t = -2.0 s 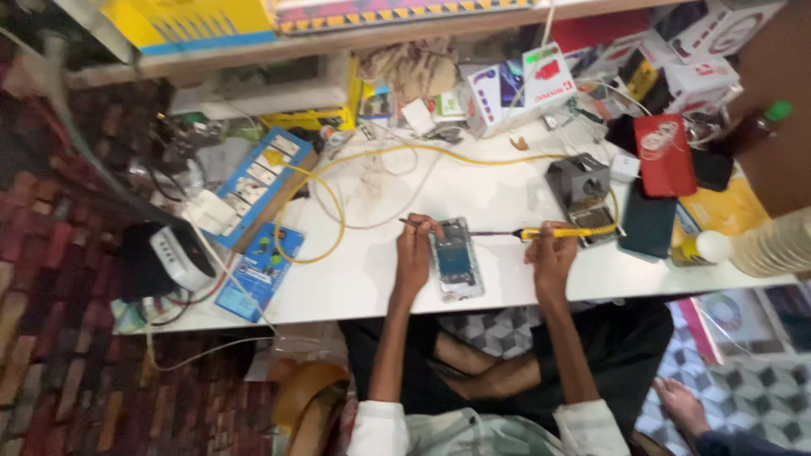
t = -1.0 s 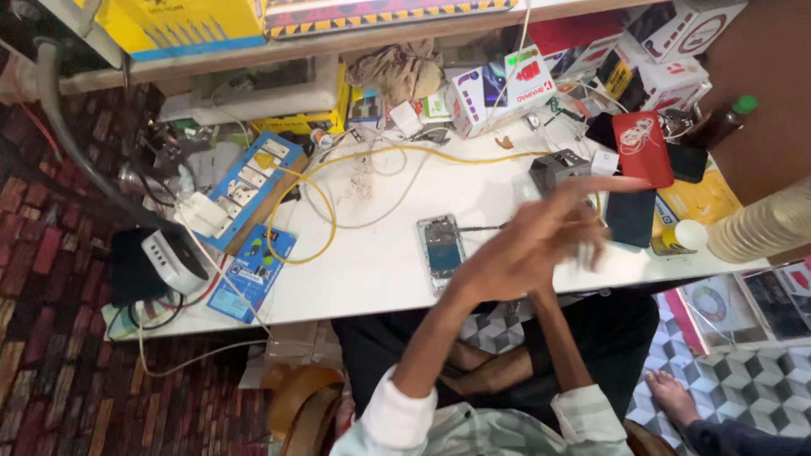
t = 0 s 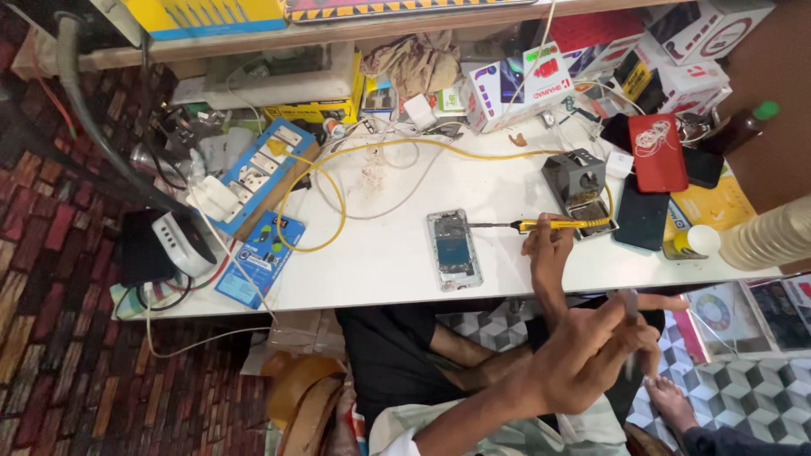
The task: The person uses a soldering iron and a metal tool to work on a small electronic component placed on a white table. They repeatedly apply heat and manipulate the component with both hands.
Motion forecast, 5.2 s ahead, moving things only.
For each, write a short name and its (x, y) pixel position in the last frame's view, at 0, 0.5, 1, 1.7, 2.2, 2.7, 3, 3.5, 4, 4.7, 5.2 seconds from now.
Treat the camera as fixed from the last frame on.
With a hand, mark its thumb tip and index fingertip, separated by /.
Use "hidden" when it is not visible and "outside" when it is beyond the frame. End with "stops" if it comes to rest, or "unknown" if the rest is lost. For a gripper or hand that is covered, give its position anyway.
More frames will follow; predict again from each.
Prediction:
metal tweezers: (631, 332) (592, 333) (537, 298) (481, 262) (418, 228) (417, 219) (421, 219) (424, 215) (420, 213) (423, 216) (410, 213)
left hand: (636, 319)/(660, 310) (578, 292)/(598, 296) (585, 307)/(606, 317) (465, 250)/(485, 250) (404, 218)/(422, 218) (400, 207)/(419, 207) (406, 206)/(423, 208) (420, 206)/(432, 204) (422, 209)/(434, 213) (424, 212)/(435, 217) (411, 207)/(423, 209)

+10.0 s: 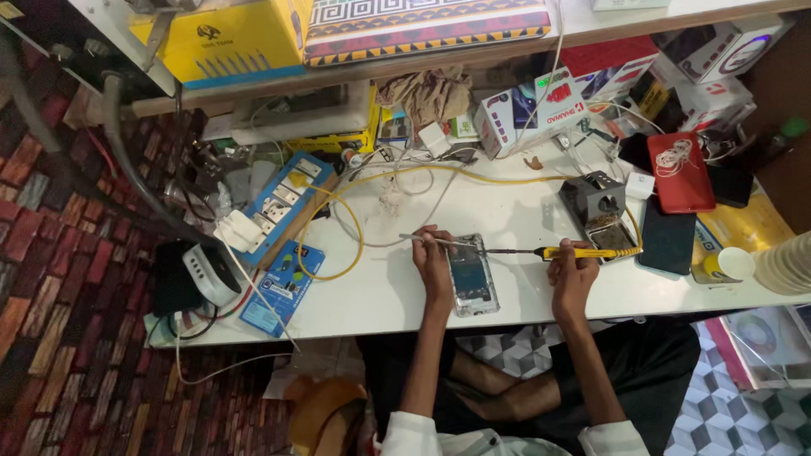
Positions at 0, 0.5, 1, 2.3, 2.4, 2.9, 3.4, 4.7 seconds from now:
opened smartphone: (471, 275) (471, 275) (471, 275) (471, 275) (471, 275) (471, 275) (479, 275) (461, 261)
left hand: (425, 234)/(436, 229) (434, 234)/(443, 233) (441, 240)/(448, 242) (441, 240)/(448, 242) (441, 239)/(448, 241) (441, 239)/(450, 244) (440, 240)/(448, 241) (442, 265)/(433, 241)
right hand: (566, 241)/(564, 250) (568, 240)/(565, 248) (569, 235)/(562, 243) (565, 234)/(560, 244) (565, 234)/(562, 244) (561, 235)/(558, 245) (562, 236)/(557, 247) (588, 238)/(583, 245)

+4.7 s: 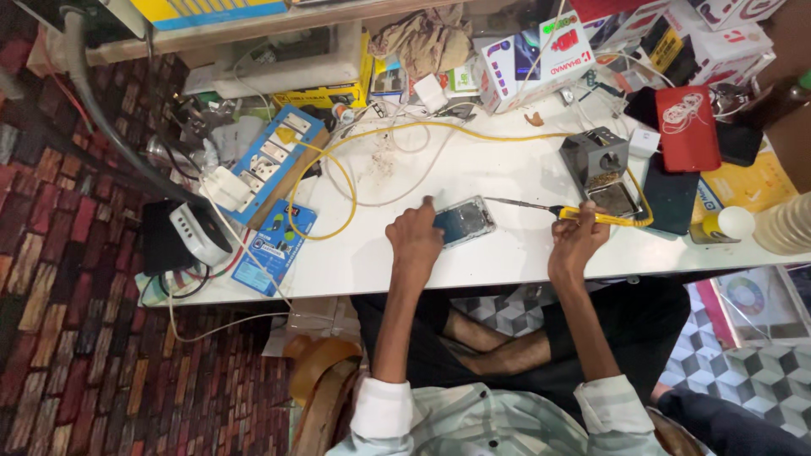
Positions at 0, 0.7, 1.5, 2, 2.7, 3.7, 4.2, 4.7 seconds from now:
metal tweezers: hidden (413, 197) (436, 205) (435, 206) stops
left hand: (436, 228)/(428, 203) (423, 191)/(425, 183) (440, 200)/(444, 185) (441, 201)/(448, 189) (442, 203)/(445, 198) (441, 202)/(443, 201) stops

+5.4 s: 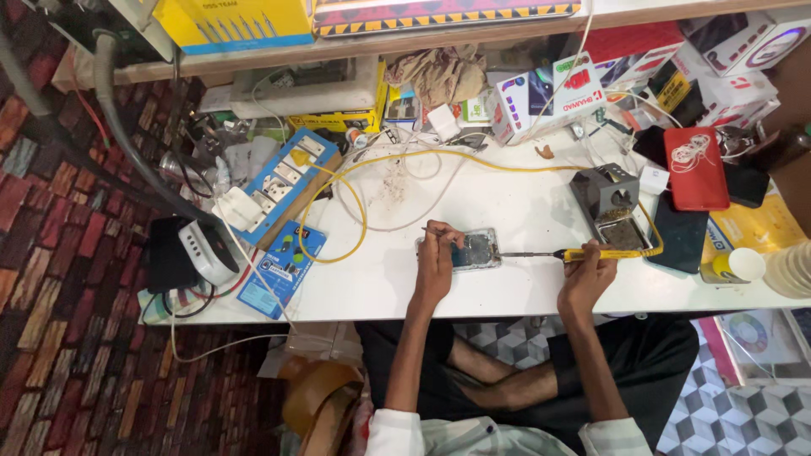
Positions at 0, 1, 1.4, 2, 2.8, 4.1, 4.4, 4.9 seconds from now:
yellow soldering iron: (573, 255) (573, 255) (573, 254) (575, 253) (575, 245) (581, 239) stops
metal tweezers: (440, 234) (443, 237) (442, 234) (444, 233) (448, 219) (453, 220) stops
opened smartphone: (459, 251) (459, 251) (459, 251) (459, 251) (461, 237) (467, 234) stops
left hand: (449, 230)/(452, 235) (452, 230)/(456, 238) (451, 231)/(455, 237) (451, 228)/(457, 234) (455, 215)/(459, 223) (462, 212)/(467, 219) stops
right hand: (594, 241)/(586, 249) (590, 237)/(582, 246) (593, 240)/(585, 249) (593, 237)/(589, 249) (597, 234)/(589, 244) (604, 223)/(594, 235) stops

